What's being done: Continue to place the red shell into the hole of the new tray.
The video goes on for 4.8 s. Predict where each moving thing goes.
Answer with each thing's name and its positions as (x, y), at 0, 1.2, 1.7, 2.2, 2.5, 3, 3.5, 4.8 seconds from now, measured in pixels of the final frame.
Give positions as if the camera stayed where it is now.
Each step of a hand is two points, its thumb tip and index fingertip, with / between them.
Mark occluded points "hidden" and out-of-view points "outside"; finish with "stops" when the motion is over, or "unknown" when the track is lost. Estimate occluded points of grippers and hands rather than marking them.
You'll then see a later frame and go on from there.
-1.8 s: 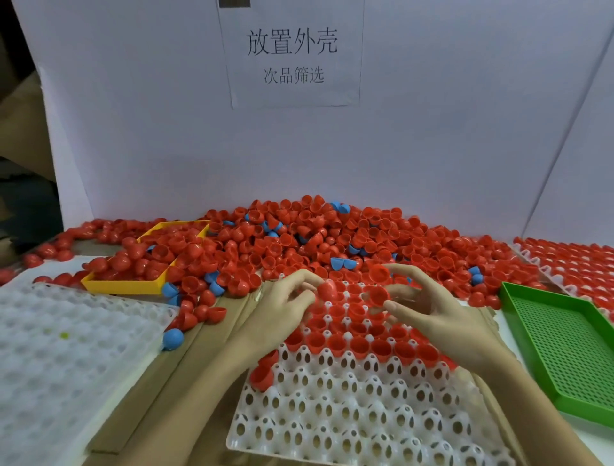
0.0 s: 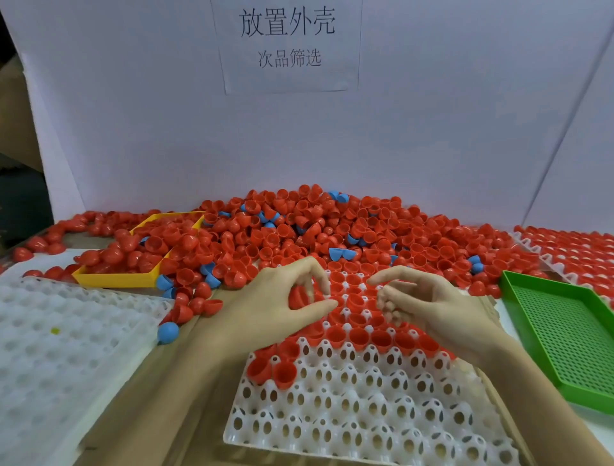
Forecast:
red plastic shell: hidden (347, 303) (331, 337) (316, 369) stops
red plastic shell: hidden hidden hidden hidden hidden (401, 261) (406, 249) (355, 302)
left hand: (336, 304)/(327, 294) (347, 306)/(351, 293) unknown
right hand: (384, 290)/(368, 283) (363, 308)/(353, 303) (405, 278)/(389, 276) (407, 281)/(393, 278) (432, 265)/(416, 259) (423, 264)/(388, 249) (401, 248)/(393, 240) (404, 277)/(383, 279)

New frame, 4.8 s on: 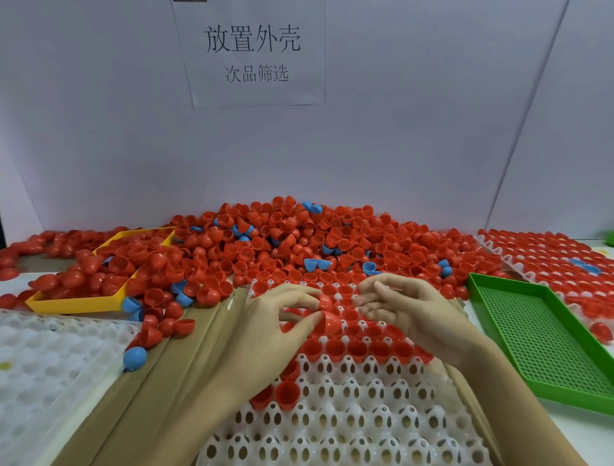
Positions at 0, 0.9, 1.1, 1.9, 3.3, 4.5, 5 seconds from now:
red plastic shell: (326, 314) (316, 387) (314, 384) stops
red plastic shell: hidden hidden hidden (411, 284) (341, 318) (344, 389) (339, 383)
left hand: (320, 314)/(326, 307) (326, 379)/(328, 378) (327, 369)/(334, 359) (295, 319)/(288, 324) (332, 312)/(325, 306) (355, 384)/(347, 384) (313, 328)/(308, 332)
right hand: (374, 286)/(355, 288) (395, 274)/(379, 273) (398, 275)/(382, 274) (409, 289)/(403, 281) (353, 321)/(336, 307) (397, 272)/(375, 264) (420, 269)/(401, 265)

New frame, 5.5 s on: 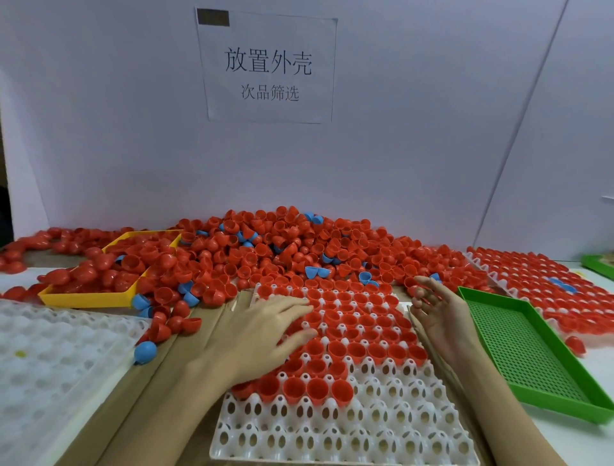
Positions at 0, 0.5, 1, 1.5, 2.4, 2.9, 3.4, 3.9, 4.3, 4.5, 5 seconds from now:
red plastic shell: hidden hidden hidden hidden (416, 285) (404, 292) (404, 288) (351, 308) (347, 332) (349, 341) (356, 379)
left hand: (317, 328)/(316, 304) (328, 334)/(333, 310) (324, 317)/(329, 292) (152, 268)/(146, 260) (301, 313)/(310, 304) (298, 311)/(304, 310) (304, 315)/(309, 316) (342, 314)/(348, 280) (343, 332)/(344, 309) (337, 348)/(346, 319) (365, 372)/(375, 373)
right hand: (424, 281)/(412, 280) (362, 291)/(346, 289) (327, 305)/(322, 279) (397, 274)/(380, 274) (423, 301)/(409, 274) (401, 297)/(398, 293) (407, 290)/(408, 276) (361, 305)/(350, 287) (353, 319)/(341, 303) (365, 302)/(351, 293) (402, 282)/(393, 270)

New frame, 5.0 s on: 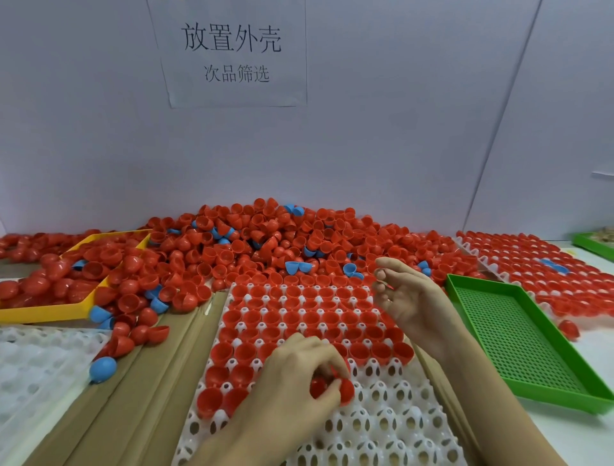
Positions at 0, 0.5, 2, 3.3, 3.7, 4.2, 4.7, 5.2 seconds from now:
red plastic shell: (333, 388) (345, 395) (339, 395) stops
red plastic shell: hidden hidden (351, 287) (315, 342) (331, 345) (357, 374) (374, 397) (369, 390)
left hand: (344, 378)/(355, 380) (359, 390)/(363, 373) (316, 325)/(318, 288) (304, 307)/(309, 330) (322, 316)/(319, 326) (374, 391)/(365, 386) (396, 424)/(395, 388) (309, 343)/(302, 346)
right hand: (384, 276)/(374, 263) (382, 280)/(369, 269) (361, 281)/(337, 284) (329, 335)/(318, 332) (351, 302)/(336, 306) (371, 289)/(355, 288) (383, 281)/(367, 278) (368, 273)/(355, 266)

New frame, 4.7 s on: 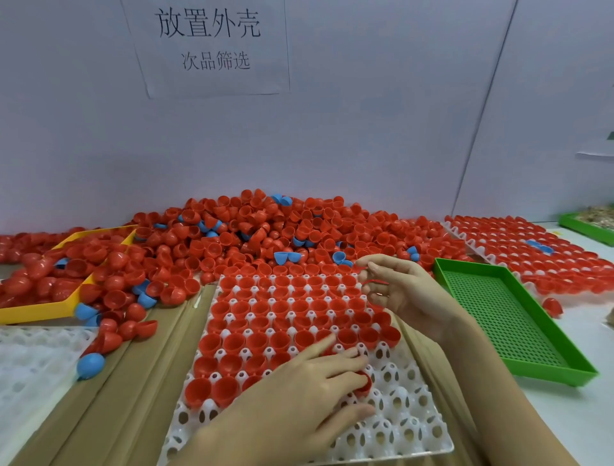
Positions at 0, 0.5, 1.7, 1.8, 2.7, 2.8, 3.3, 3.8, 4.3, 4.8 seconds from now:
red plastic shell: hidden hidden (330, 298) (314, 303) (334, 343) (354, 345) (382, 376) stops
left hand: (379, 403)/(381, 369) (294, 329)/(289, 333) (310, 335)/(328, 296) (314, 330)/(322, 289) (347, 346)/(349, 333) (375, 366)/(367, 343) (402, 375)/(391, 366) (396, 366)/(383, 365) (389, 358)/(391, 344) (398, 350)/(393, 305)
right hand: (369, 266)/(353, 264) (355, 259)/(342, 253) (338, 291)/(315, 286) (329, 294)/(309, 291) (377, 261)/(363, 250) (377, 259)/(364, 248) (381, 257)/(367, 246) (400, 252)/(389, 240) (365, 275)/(370, 296) (375, 262)/(370, 287)

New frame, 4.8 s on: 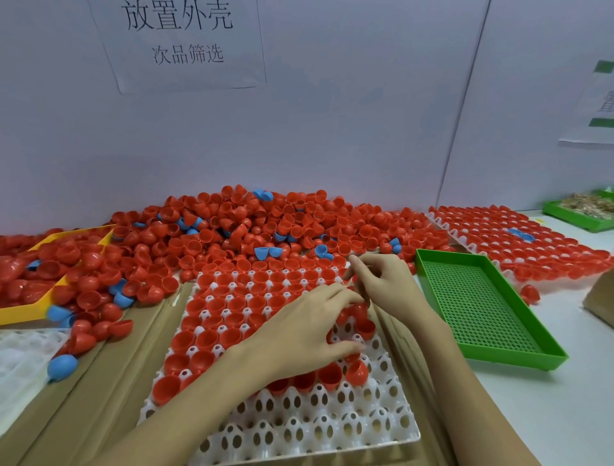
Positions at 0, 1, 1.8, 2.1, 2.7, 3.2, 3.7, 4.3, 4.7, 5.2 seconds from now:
red plastic shell: hidden hidden hidden (364, 258) (302, 300) (306, 319) (353, 346) (378, 361) (380, 359) (383, 357)
left hand: (369, 342)/(366, 297) (362, 391)/(379, 361) (227, 299)/(231, 322) (232, 300)/(232, 323) (274, 315)/(273, 305) (289, 318)/(289, 325) (346, 345)/(359, 334) (388, 350)/(370, 349) (278, 295)/(277, 296) (191, 285)/(189, 290)
right hand: (350, 255)/(346, 280) (371, 243)/(358, 266) (364, 286)/(348, 268) (368, 263)/(363, 253) (298, 276)/(284, 301) (312, 272)/(291, 307) (374, 230)/(354, 242) (379, 233)/(360, 241) (382, 235)/(366, 243) (362, 260)/(353, 287)

